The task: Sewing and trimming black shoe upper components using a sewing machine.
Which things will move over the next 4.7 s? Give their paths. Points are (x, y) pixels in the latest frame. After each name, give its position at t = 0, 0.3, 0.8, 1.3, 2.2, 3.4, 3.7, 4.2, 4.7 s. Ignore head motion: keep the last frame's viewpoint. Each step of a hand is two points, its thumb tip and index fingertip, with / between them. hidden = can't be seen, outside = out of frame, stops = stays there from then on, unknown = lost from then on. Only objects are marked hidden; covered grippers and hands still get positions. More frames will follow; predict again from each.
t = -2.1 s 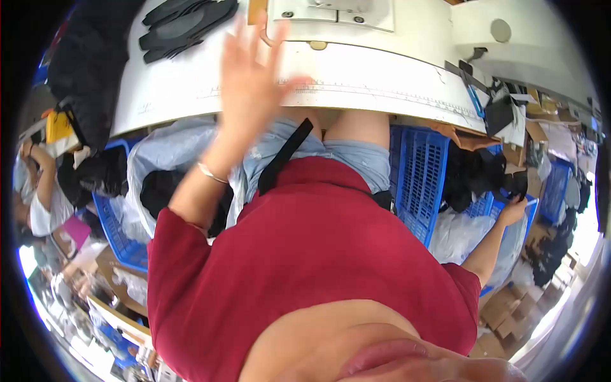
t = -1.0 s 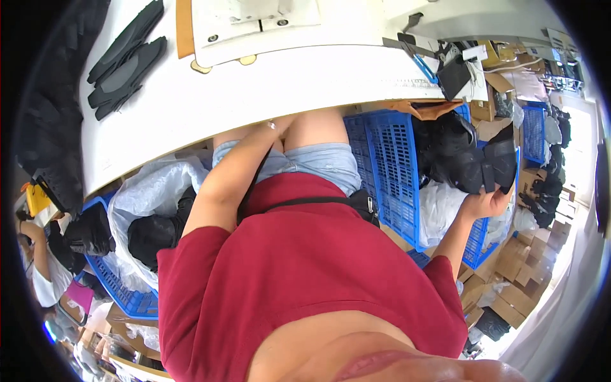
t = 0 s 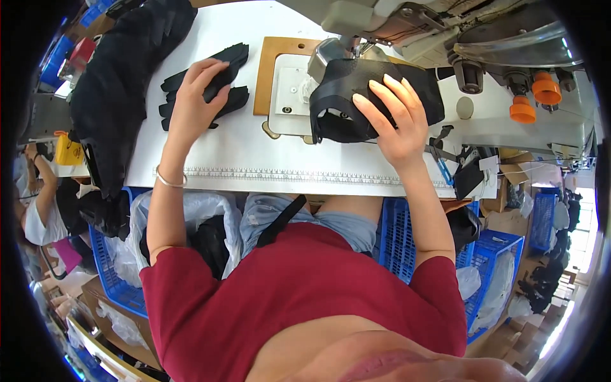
black mesh shoe upper: (372, 95) (376, 93) (383, 96) (379, 91) (381, 84) (376, 83) (376, 77) (377, 83) (375, 86)
black shoe overlay panel: (208, 94) (237, 97) (254, 89) (254, 85) (260, 87) (251, 91) (258, 93) (313, 92) (323, 115)
left hand: (223, 90)/(226, 68) (312, 94)/(333, 74) (328, 96)/(345, 75) (328, 84)/(343, 68) (330, 77)/(339, 67) (330, 81)/(336, 72) (334, 76)/(337, 69) (350, 81)/(347, 71) (311, 93)/(339, 68)

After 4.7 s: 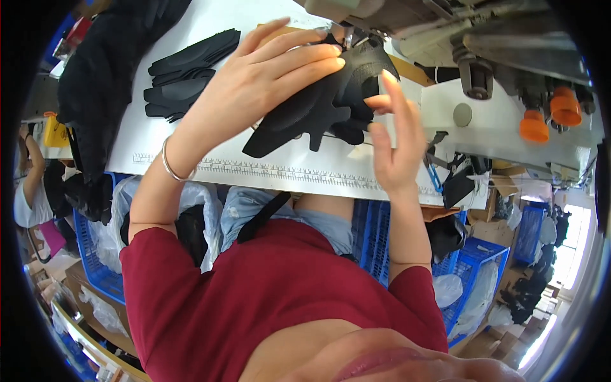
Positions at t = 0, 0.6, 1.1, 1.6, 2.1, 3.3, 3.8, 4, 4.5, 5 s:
black mesh shoe upper: (368, 81) (367, 85) (362, 79) (368, 69) (368, 71) (365, 71) (364, 61) stops
black shoe overlay panel: (305, 110) (303, 121) (304, 121) (307, 121) (316, 118) (321, 76) (323, 70) (323, 66) stops
left hand: (297, 84)/(329, 59) (306, 96)/(328, 87) (312, 97)/(331, 87) (312, 98)/(327, 89) (321, 90)/(339, 79) (334, 101)/(348, 79) (341, 100)/(355, 78) (339, 99)/(351, 78) (339, 98)/(350, 75) (344, 96)/(352, 73)
right hand: (367, 113)/(382, 77) (348, 123)/(361, 79) (349, 117)/(364, 75) (346, 123)/(364, 83) (362, 109)/(372, 71) (358, 96)/(376, 59) (363, 96)/(368, 72) (362, 95)/(368, 71) (365, 92)/(378, 72) (370, 92)/(374, 68)

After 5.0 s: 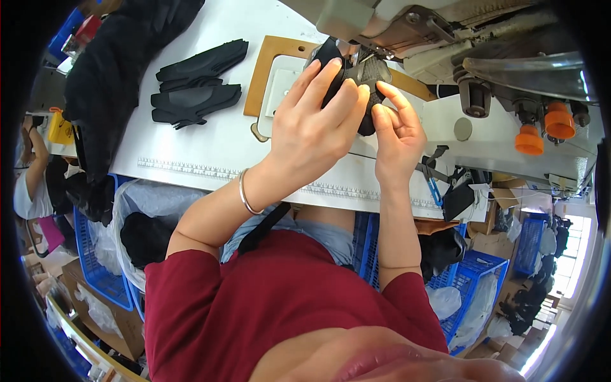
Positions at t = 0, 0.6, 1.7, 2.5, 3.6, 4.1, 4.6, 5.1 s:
black mesh shoe upper: (368, 78) (374, 77) (382, 78) (377, 100) (370, 107) (353, 107) (344, 108) (331, 116)
black shoe overlay panel: (330, 81) (337, 70) (311, 72) (314, 54) (325, 51) (327, 47) (331, 42) (331, 47)
left hand: (348, 112)/(357, 90) (352, 105)/(364, 82) (354, 100)/(352, 82) (343, 92)/(344, 79) (332, 94)/(339, 81) (318, 83)/(341, 69) (304, 67)/(337, 57) (311, 57)/(337, 54)
right hand: (373, 108)/(378, 86) (379, 98)/(383, 75) (396, 76)/(388, 69) (399, 92)/(374, 78) (397, 111)/(376, 82) (386, 123)/(369, 87) (375, 124)/(365, 86) (372, 111)/(368, 79)

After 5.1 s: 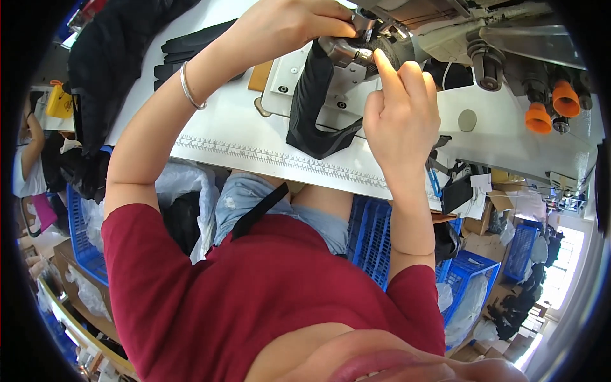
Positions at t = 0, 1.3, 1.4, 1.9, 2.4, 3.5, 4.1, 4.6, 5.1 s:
black mesh shoe upper: (339, 91) (361, 95) (360, 94) (364, 95) (372, 101) stops
black shoe overlay panel: (344, 24) (343, 35) (338, 39) (329, 21) (342, 25) stops
left hand: (323, 31)/(349, 30) (334, 56)/(350, 40) (333, 57)/(350, 40) (333, 60)/(349, 49) (337, 53)/(350, 37) (350, 70)/(370, 62) (348, 74)/(370, 64) (349, 72)/(370, 63) (357, 72)/(371, 62)
right hand: (380, 91)/(378, 58) (401, 70)/(386, 42) (401, 65)/(386, 42) (401, 64)/(389, 43) (501, 306)/(420, 277) (570, 201)/(565, 195) (567, 203)/(563, 195) (564, 204)/(556, 197) (578, 194)/(573, 193)

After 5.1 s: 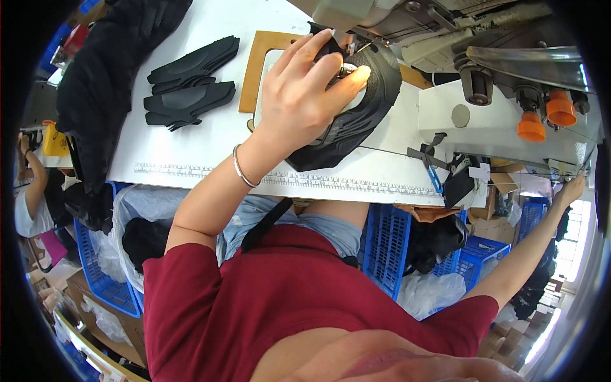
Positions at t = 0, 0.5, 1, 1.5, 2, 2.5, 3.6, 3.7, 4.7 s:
left hand: (345, 86)/(359, 74) (343, 85)/(358, 76) (344, 85)/(358, 78) (347, 84)/(359, 78) (346, 86)/(357, 78) (344, 87)/(357, 78) (348, 81)/(358, 75) (352, 80)/(356, 74) (294, 46)/(319, 29)

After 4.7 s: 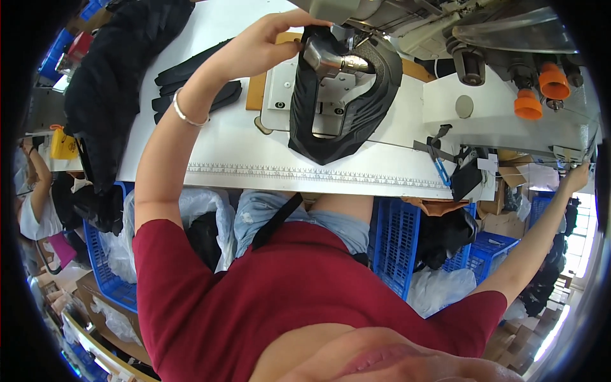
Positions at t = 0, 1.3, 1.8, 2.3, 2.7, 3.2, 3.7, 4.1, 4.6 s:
black mesh shoe upper: (358, 105) (353, 101) (355, 101) (356, 100) (353, 101) (352, 99) (352, 99) (354, 96) (342, 89)
black shoe overlay panel: (321, 38) (309, 32) (312, 31) (299, 35) (314, 32) (314, 36) (316, 38) (313, 39) (304, 78)
left hand: (294, 44)/(317, 26) (323, 70)/(336, 57) (323, 70)/(337, 56) (326, 68)/(339, 55) (320, 77)/(336, 59) (324, 79)/(337, 62) (327, 77)/(337, 62) (330, 79)/(336, 65) (293, 70)/(324, 44)
right hand: (583, 159)/(579, 155) (581, 164)/(579, 161) (582, 165)/(578, 160) (573, 178)/(574, 170) (393, 99)/(395, 77) (364, 79)/(365, 61) (365, 73)/(365, 59) (365, 71)/(364, 57) (336, 93)/(346, 60)

